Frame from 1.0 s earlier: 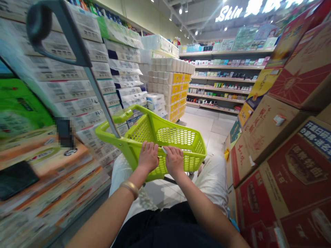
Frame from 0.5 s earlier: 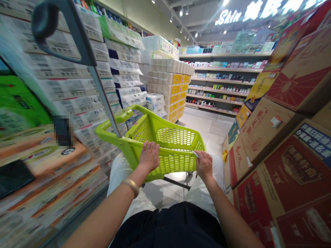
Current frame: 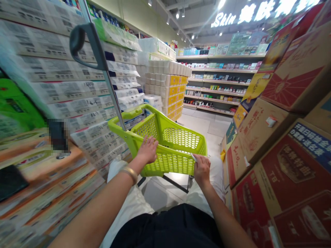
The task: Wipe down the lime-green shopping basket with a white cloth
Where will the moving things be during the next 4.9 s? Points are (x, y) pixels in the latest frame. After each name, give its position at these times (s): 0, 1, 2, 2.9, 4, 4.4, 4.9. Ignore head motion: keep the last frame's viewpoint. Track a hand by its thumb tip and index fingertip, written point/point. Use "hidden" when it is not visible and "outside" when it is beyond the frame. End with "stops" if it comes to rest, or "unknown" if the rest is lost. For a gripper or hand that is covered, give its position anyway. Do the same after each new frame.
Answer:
lime-green shopping basket cart: (163, 143) (172, 140) (170, 141) (163, 140) (165, 138) stops
white cloth: (194, 158) (176, 169) (183, 161) (161, 164) (162, 162) (173, 161) (178, 161)
left hand: (155, 155)/(157, 143) (170, 175)/(176, 158) (158, 168)/(161, 159) (153, 171)/(158, 160) (154, 170)/(158, 157) (157, 172)/(162, 160) (157, 173)/(161, 161)
right hand: (197, 162)/(192, 155) (181, 173)/(174, 165) (187, 164)/(181, 158) (165, 166)/(159, 162) (168, 165)/(161, 161) (175, 165)/(169, 160) (179, 165)/(174, 159)

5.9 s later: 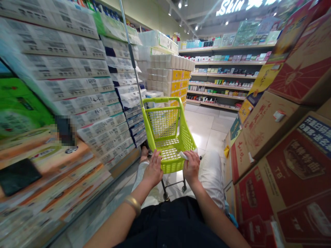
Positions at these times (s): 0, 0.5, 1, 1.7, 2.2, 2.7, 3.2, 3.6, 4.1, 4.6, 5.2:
white cloth: (184, 156) (179, 158) (173, 160) (181, 158) (179, 160) (175, 161) (167, 164) (176, 162) (185, 159) (182, 161) (182, 161)
right hand: (186, 160)/(181, 153) (183, 162)/(178, 156) (178, 164)/(172, 158) (184, 162)/(179, 157) (184, 163)/(178, 157) (180, 165)/(173, 160) (174, 168)/(167, 163) (179, 165)/(173, 160) (187, 162)/(182, 157) stops

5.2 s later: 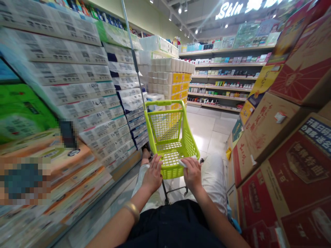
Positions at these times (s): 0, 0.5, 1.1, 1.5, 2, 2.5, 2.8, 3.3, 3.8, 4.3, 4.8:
white cloth: (183, 163) (183, 162) (170, 166) (173, 165) (177, 164) (178, 164) (185, 162) (185, 161) (180, 162) (178, 164) (186, 161)
left hand: (157, 173)/(164, 163) (157, 174)/(164, 163) (158, 173)/(164, 162) (160, 173)/(164, 160) (160, 173)/(165, 160) (159, 173)/(165, 160) (158, 173)/(164, 160) (157, 173)/(163, 161) (157, 173)/(163, 160) (156, 171)/(162, 160) (151, 171)/(159, 160)
right hand: (186, 166)/(179, 160) (185, 165)/(180, 160) (176, 168)/(169, 163) (178, 168)/(172, 163) (182, 168)/(175, 161) (182, 168)/(175, 161) (189, 166)/(183, 159) (188, 164)/(183, 158) (184, 165)/(178, 160) (184, 166)/(176, 162) (190, 164)/(184, 161)

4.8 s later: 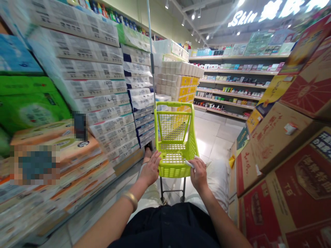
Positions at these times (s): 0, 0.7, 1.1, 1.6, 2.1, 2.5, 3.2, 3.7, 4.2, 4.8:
lime-green shopping basket cart: (175, 141) (171, 143) (172, 143) (171, 146) stops
white cloth: (189, 163) (175, 172) (184, 170) (187, 160) (188, 158) (185, 176) (186, 170) (184, 179) (187, 167) (186, 170)
left hand: (154, 169)/(162, 159) (140, 166)/(150, 156) (167, 179)/(175, 166) (173, 184)/(178, 176) (172, 186)/(177, 178) (171, 187)/(176, 180) stops
right hand: (193, 167)/(187, 163) (180, 177)/(172, 171) (189, 175)/(182, 171) (189, 161)/(184, 162) (190, 160)/(185, 160) (187, 175)/(182, 177) (187, 169)/(183, 170) (185, 180)/(180, 180) (188, 168)/(183, 168) (188, 170)/(183, 170)

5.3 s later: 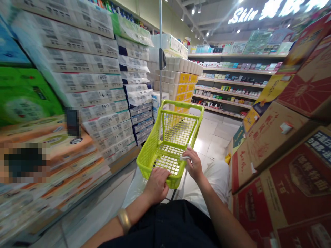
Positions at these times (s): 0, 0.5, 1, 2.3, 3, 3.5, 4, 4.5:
lime-green shopping basket cart: (169, 145) (169, 144) (171, 145) (177, 143) (180, 139) stops
white cloth: (185, 157) (186, 156) (186, 161) (186, 159) (173, 153) (177, 150) (190, 146) (184, 147)
left hand: (165, 185)/(171, 177) (164, 186)/(169, 179) (165, 187)/(170, 180) (164, 179)/(167, 176) (167, 166)/(169, 153) (170, 169)/(171, 152) (167, 170)/(168, 157) (159, 166)/(162, 158)
right hand: (187, 159)/(182, 159) (187, 158)/(183, 158) (188, 161)/(183, 161) (188, 159)/(184, 160) (175, 155)/(171, 153) (171, 156)/(168, 154) (190, 148)/(185, 146) (187, 147)/(182, 146)

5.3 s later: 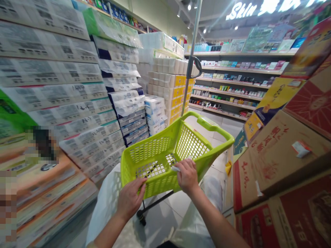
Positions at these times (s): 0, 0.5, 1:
lime-green shopping basket cart: (172, 156) (168, 152) (165, 153)
white cloth: (176, 169) (168, 167) (169, 167)
left hand: (145, 185)/(147, 181) (139, 180)/(142, 177) (140, 180)/(143, 177)
right hand: (181, 169)/(176, 167) (171, 169)/(166, 167) (170, 169)/(166, 167)

